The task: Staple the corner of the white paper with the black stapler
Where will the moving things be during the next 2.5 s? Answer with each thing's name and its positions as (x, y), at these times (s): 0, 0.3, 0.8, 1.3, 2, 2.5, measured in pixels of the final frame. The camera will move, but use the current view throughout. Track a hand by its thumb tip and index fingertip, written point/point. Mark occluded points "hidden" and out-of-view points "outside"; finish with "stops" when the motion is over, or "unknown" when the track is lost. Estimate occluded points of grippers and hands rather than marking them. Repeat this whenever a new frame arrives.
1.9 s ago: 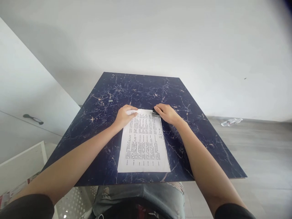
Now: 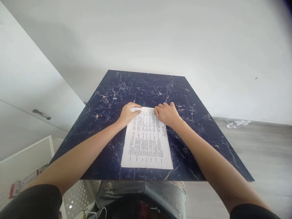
black stapler: (158, 111) (158, 111) (165, 108) (174, 107) (176, 97) (147, 109)
white printed paper sheets: (147, 136) (147, 137) (147, 137) (148, 138) (151, 132) (152, 130)
left hand: (140, 111)/(142, 108) (139, 111)/(141, 108) (139, 111)/(141, 108) (137, 110)/(140, 108) (146, 122)/(149, 116) (145, 121)/(143, 106)
right hand: (155, 109)/(157, 113) (158, 106)/(159, 111) (165, 103)/(165, 108) (172, 109)/(173, 107) (174, 102)/(176, 102) (148, 114)/(152, 114)

